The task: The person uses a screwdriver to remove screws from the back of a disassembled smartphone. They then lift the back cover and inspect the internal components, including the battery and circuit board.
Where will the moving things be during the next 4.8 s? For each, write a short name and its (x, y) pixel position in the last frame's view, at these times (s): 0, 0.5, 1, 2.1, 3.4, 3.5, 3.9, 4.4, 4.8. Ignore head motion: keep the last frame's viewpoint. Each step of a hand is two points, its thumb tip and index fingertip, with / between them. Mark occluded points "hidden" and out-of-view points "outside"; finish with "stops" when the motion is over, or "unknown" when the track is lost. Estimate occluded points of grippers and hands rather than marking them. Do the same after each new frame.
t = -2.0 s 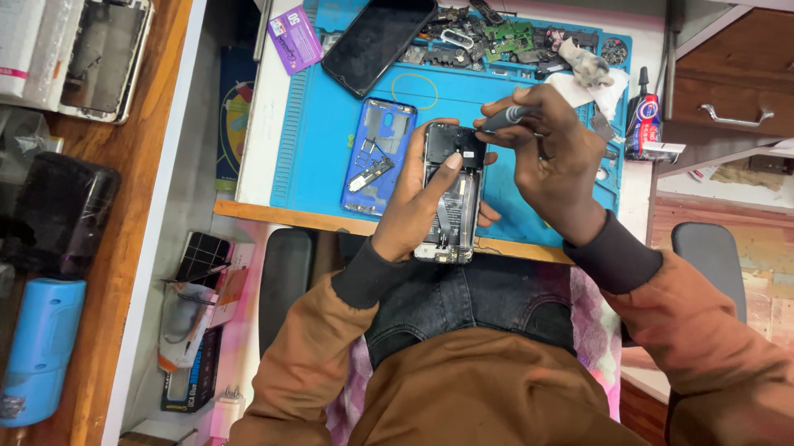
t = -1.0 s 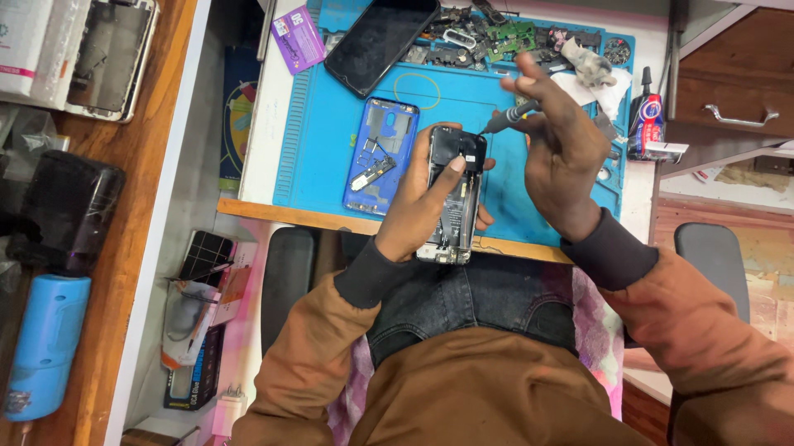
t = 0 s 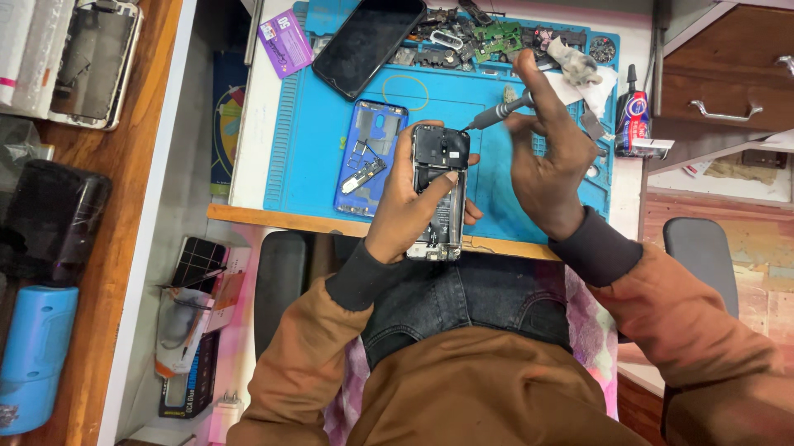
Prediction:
opened smartphone with exposed battery: (437, 193) (438, 193) (438, 192) (438, 188) (432, 201) (441, 212) (446, 225) (454, 218) (441, 200)
gray precision screwdriver: (499, 111) (518, 96) (536, 94) (491, 167) hidden hidden hidden hidden (486, 145)
black plastic motherboard cover: (442, 146) (441, 144) (434, 143) (435, 138) (431, 114) (419, 124) (364, 170) stops
left hand: (453, 175)/(438, 124) (451, 176)/(438, 121) (446, 169)/(439, 120) (402, 135)/(439, 118) (368, 158)/(415, 124) (371, 167)/(425, 139) (368, 175)/(434, 146) (384, 166)/(449, 140) (392, 149)/(446, 127)
right hand: (511, 115)/(530, 63) (507, 110)/(569, 50) (476, 139)/(506, 79) (472, 169)/(465, 147) (467, 128)/(460, 119) (447, 156)/(440, 139) (424, 194)/(412, 163) (469, 162)/(465, 122) (483, 159)/(479, 132)

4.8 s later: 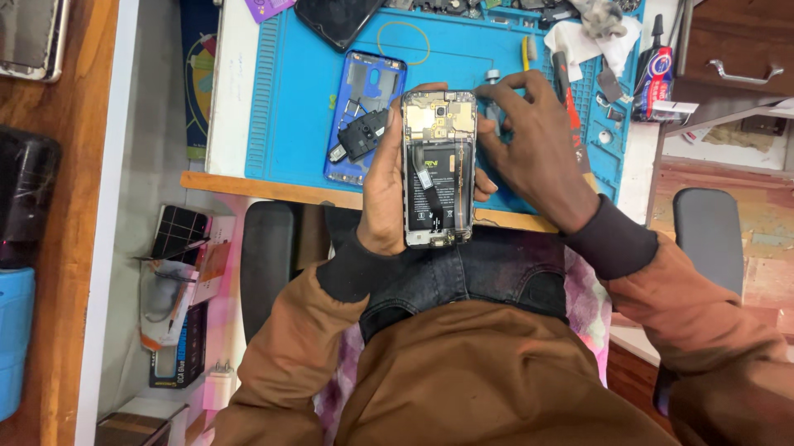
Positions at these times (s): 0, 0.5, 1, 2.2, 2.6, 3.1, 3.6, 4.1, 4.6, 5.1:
opened smartphone with exposed battery: (439, 168) (441, 172) (416, 157) (429, 159) (429, 153) (431, 149) (432, 145) stops
left hand: (387, 110)/(447, 86) (392, 117)/(443, 95) (370, 117)/(396, 79) (415, 145)/(420, 136) (438, 145)/(408, 142) (412, 131)/(399, 118) (399, 133)/(392, 121) (398, 133)/(392, 126) (397, 132)/(390, 132) (398, 129)/(388, 134)
right hand: (484, 123)/(482, 92) (480, 115)/(481, 87) (444, 165)/(429, 148) (438, 191)/(440, 151) (444, 179)/(440, 149) (447, 175)/(443, 145) (450, 171)/(446, 141) stops

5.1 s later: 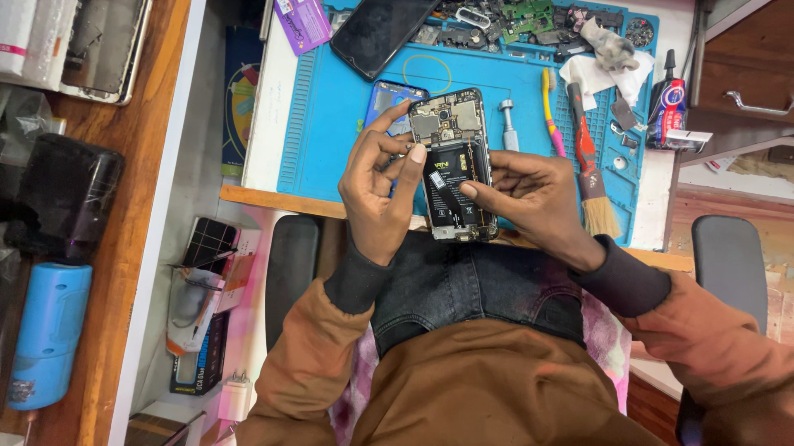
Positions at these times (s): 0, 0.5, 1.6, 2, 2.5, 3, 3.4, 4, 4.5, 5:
left hand: (419, 151)/(410, 156) (420, 150)/(414, 154) (423, 153)/(417, 153) (424, 161)/(416, 158) (427, 165)/(417, 159) (428, 163)/(419, 156) (427, 161)/(420, 154) (425, 161)/(412, 142) (436, 153)/(434, 139) (429, 151)/(426, 138)
right hand: (470, 190)/(469, 159) (471, 188)/(470, 158) (472, 191)/(470, 159) (474, 196)/(468, 163) (475, 201)/(468, 173) (477, 199)/(471, 170) (478, 200)/(472, 166) (479, 203)/(475, 165) (499, 163)/(475, 163) (496, 154)/(469, 166)

